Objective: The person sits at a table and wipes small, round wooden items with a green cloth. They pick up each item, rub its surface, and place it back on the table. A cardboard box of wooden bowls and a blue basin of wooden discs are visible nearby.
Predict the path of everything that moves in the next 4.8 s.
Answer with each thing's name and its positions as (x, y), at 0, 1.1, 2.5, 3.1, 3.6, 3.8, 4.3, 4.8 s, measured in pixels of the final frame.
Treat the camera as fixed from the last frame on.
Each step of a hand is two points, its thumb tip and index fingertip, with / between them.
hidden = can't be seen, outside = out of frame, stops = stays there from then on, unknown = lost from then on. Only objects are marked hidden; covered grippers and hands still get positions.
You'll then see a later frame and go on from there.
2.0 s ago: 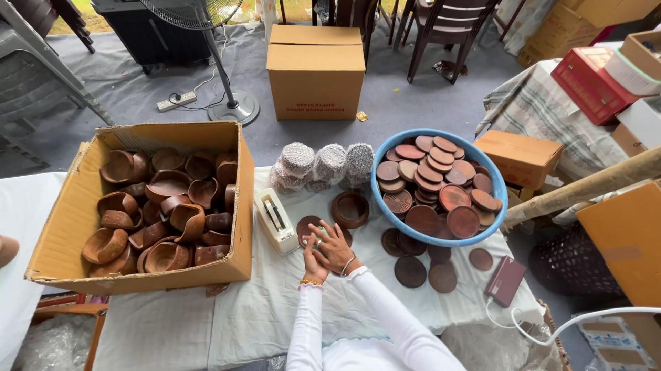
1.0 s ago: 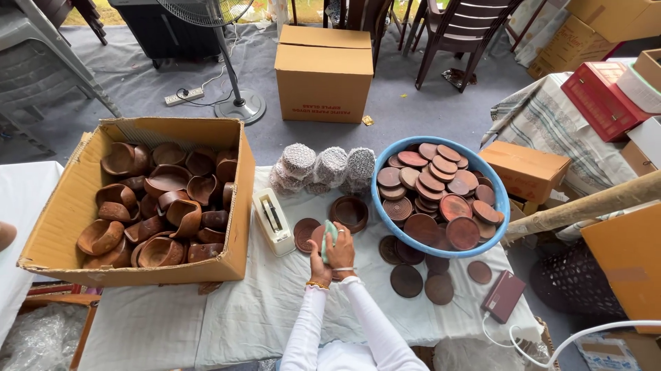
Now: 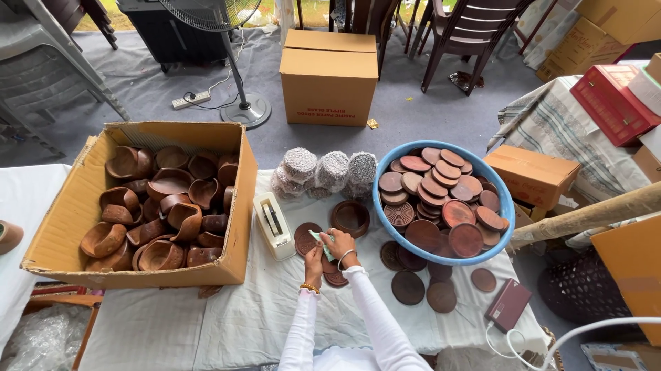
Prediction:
green cloth: (323, 243) (321, 250) (321, 250) (321, 253) (319, 256) (307, 253) (318, 262) (314, 256)
round wooden disc: (324, 258) (325, 262) (321, 263) (314, 263) (320, 271) (307, 267) (317, 278) (313, 268)
left hand: (319, 240)/(328, 250) (321, 242)/(327, 244) (313, 250)/(319, 249) (304, 248)/(315, 249) (315, 247)/(326, 253) (314, 247)/(324, 254) (313, 251)/(320, 259) (299, 256)/(316, 262)
right hand: (320, 233)/(326, 233) (323, 245)/(323, 241) (323, 242)/(317, 243) (318, 266)/(319, 244) (317, 251)/(314, 247) (309, 257)/(305, 243) (320, 255)/(318, 248) (315, 262)/(313, 246)

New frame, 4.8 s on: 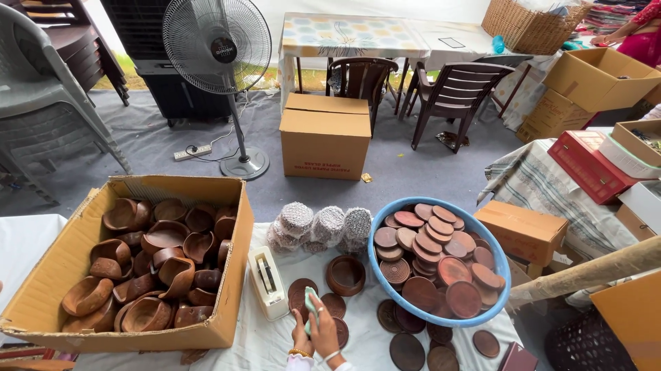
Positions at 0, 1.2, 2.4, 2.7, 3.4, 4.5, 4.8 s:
green cloth: (310, 305) (319, 304) (324, 315) (319, 311) (324, 293) (326, 309) (309, 317)
round wooden disc: (307, 319) (314, 309) (317, 327) (318, 329) (317, 312) (316, 307) (309, 324)
left hand: (293, 306)/(310, 312) (302, 301)/(317, 303) (315, 297)/(321, 306) (320, 305)/(326, 314) (315, 336)/(327, 340) (306, 297)/(314, 300) (306, 303)/(319, 300)
right hand: (311, 312)/(309, 294) (316, 317)/(321, 292) (322, 319)/(317, 300) (318, 309)/(308, 307) (315, 313)/(303, 296) (314, 317)/(333, 293) (306, 332)/(310, 301)

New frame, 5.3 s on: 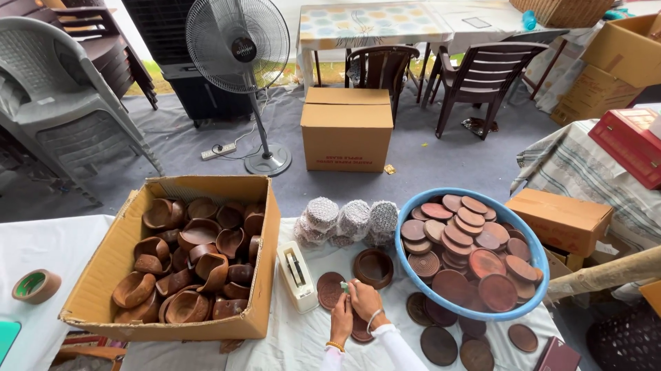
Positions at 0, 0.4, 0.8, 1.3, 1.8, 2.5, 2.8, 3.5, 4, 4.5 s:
green cloth: (345, 288) (349, 305) (357, 291) (348, 303) (354, 306) (351, 274) (350, 279) (351, 280) (349, 280) (323, 288)
round wooden disc: (349, 303) (334, 301) (348, 305) (336, 299) (349, 314) (346, 286) (344, 293) (341, 288) (335, 286) (331, 301)
left hand: (349, 295)/(351, 293) (320, 298)/(325, 294) (346, 295)/(349, 292) (331, 293)/(334, 289) (357, 307)/(356, 297) (351, 289)/(350, 279) (341, 281)/(341, 274) (332, 283)/(336, 280) (322, 282)/(332, 275) (321, 286)/(339, 286)
right hand: (351, 281)/(350, 281) (344, 309)/(354, 294) (360, 290)/(360, 285) (349, 296)/(347, 290) (360, 301)/(356, 290) (352, 272)/(355, 266) (347, 292)/(349, 275) (355, 281)/(354, 276) (354, 290)/(358, 270) (327, 294)/(327, 279)

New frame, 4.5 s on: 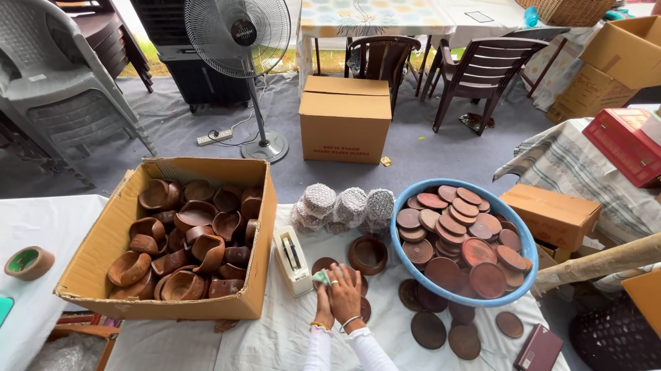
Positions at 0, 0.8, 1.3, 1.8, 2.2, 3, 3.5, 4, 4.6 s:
green cloth: (322, 277) (321, 281) (348, 274) (329, 291) (323, 290) (325, 290) (328, 290) (336, 292) (344, 295)
round wooden disc: (329, 291) (331, 294) (345, 293) (338, 303) (330, 304) (330, 306) (328, 303) (333, 303) (335, 292)
left hand: (320, 275)/(337, 276) (332, 279)/(343, 282) (346, 284)/(350, 284) (338, 288)/(341, 284) (325, 288)/(334, 285) (317, 290)/(328, 280) (311, 293)/(327, 278) (324, 288)/(332, 284) (346, 302)/(332, 286)
right hand: (326, 283)/(327, 269) (327, 289)/(331, 273) (352, 279)/(353, 270) (338, 295)/(335, 278) (334, 303)/(333, 286) (333, 304)/(336, 282) (339, 301)/(341, 279) (344, 301)/(336, 288) (342, 299)/(347, 279)

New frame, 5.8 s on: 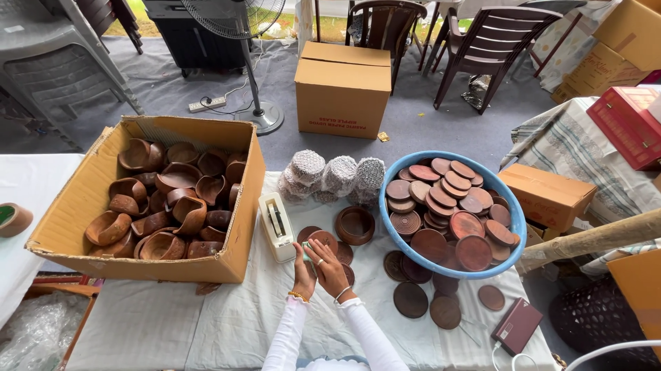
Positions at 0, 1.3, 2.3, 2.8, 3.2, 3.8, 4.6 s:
green cloth: (308, 250) (314, 250) (332, 246) (342, 245) (334, 251) (339, 247) (344, 251)
round wooden disc: (311, 263) (312, 261) (325, 254) (332, 258) stops
left hand: (292, 245)/(314, 241) (299, 250)/(314, 246) (332, 257)/(329, 244) (341, 269)/(338, 247) (339, 274)/(339, 256) (336, 273)/(334, 256) (337, 271)/(333, 258)
right hand: (312, 263)/(304, 245) (324, 257)/(317, 241) (337, 250)/(334, 234) (340, 248)/(346, 237) (332, 254)/(328, 246) (339, 249)/(334, 244) (342, 249)/(343, 247)

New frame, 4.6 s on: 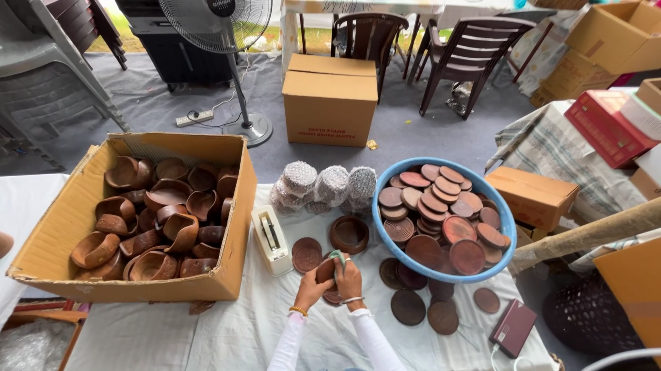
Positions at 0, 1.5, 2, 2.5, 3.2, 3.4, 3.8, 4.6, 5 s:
green cloth: (338, 260) (335, 269) (322, 260) (319, 264) (318, 265) (330, 260) (321, 263) (322, 261) (331, 259)
left hand: (332, 281)/(328, 268) (328, 280)/(326, 263) (324, 273)/(323, 268) (332, 276)/(328, 265) (325, 268)/(323, 266) (326, 270)/(325, 257) (327, 271)/(325, 265) stops
right hand: (336, 258)/(337, 256) (337, 253)/(332, 254) (318, 259)/(316, 255) (316, 261)/(316, 255) (316, 264)/(312, 256) (328, 254)/(324, 248) (321, 261)/(318, 252) (318, 262)/(314, 254) (330, 256)/(327, 251)

